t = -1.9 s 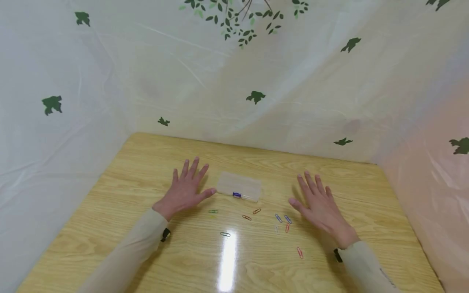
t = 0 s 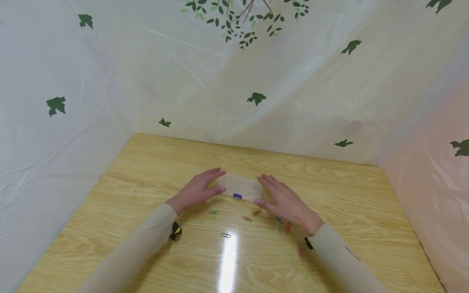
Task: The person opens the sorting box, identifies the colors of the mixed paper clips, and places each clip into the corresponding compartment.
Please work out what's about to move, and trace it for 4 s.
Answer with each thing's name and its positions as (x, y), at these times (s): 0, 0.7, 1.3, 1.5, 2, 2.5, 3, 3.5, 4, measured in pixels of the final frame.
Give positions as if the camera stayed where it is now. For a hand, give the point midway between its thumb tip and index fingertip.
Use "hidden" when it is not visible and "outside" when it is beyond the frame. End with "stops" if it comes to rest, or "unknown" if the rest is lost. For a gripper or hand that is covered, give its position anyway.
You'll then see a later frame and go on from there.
right hand: (258, 189) (252, 193) (254, 189) (254, 188) (244, 194) stops

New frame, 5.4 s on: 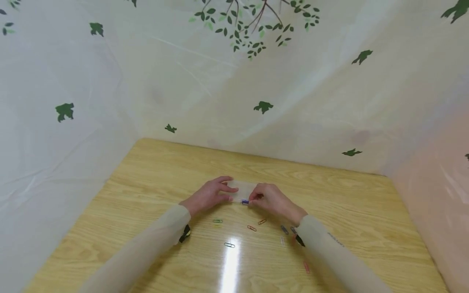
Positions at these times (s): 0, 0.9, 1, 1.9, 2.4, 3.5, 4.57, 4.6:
left hand: (236, 194) (237, 193) (237, 193) (237, 194) (237, 192) (233, 188) (232, 184) (232, 184)
right hand: (251, 203) (250, 208) (251, 206) (263, 198) (265, 200) (266, 195) (271, 175) (271, 175)

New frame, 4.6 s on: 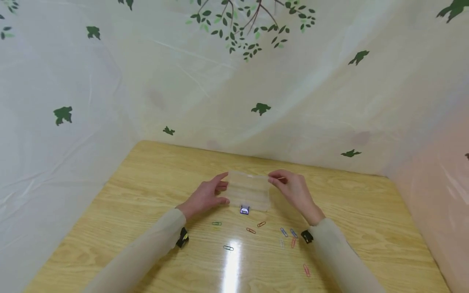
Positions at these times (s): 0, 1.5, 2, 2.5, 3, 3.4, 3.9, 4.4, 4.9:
right hand: (270, 177) (269, 168) (268, 168) (269, 171) (271, 166) (275, 175) (283, 196) (289, 212) (292, 222)

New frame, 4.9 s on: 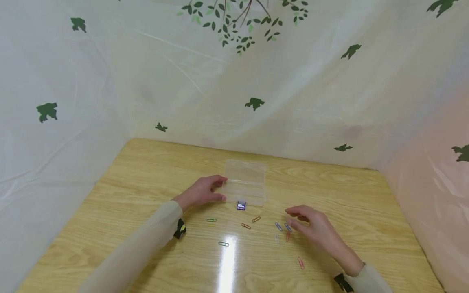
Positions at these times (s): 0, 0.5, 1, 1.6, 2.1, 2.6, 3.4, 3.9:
blue paper clip: (288, 227) (288, 227) (288, 227) (288, 226) (289, 224) (290, 220) (284, 205) (278, 196)
right hand: (287, 216) (289, 220) (288, 226) (289, 226) (291, 225) (292, 222) (285, 206) (279, 197)

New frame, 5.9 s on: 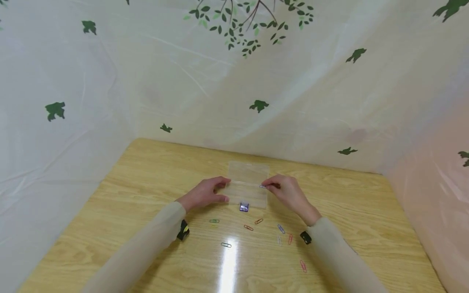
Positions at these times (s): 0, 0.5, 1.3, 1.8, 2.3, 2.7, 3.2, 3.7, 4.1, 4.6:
right hand: (265, 187) (264, 187) (266, 189) (274, 191) (284, 202) (288, 208) (289, 214) (287, 222) (285, 225) (283, 229)

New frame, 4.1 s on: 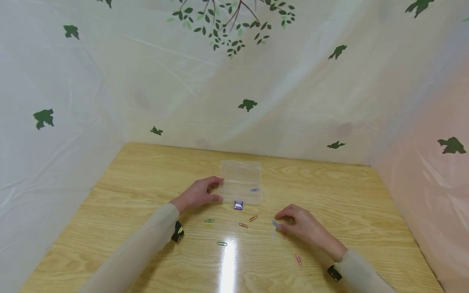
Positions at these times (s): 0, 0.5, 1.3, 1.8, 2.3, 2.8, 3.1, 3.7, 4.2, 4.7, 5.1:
blue paper clip: (276, 225) (273, 226) (273, 225) (275, 210) (274, 199) (269, 193) (267, 191) (265, 185) (260, 181) (255, 182) (255, 184)
right hand: (277, 222) (275, 226) (276, 225) (277, 211) (275, 201) (272, 195) (270, 193) (267, 187) (262, 182) (257, 183) (257, 185)

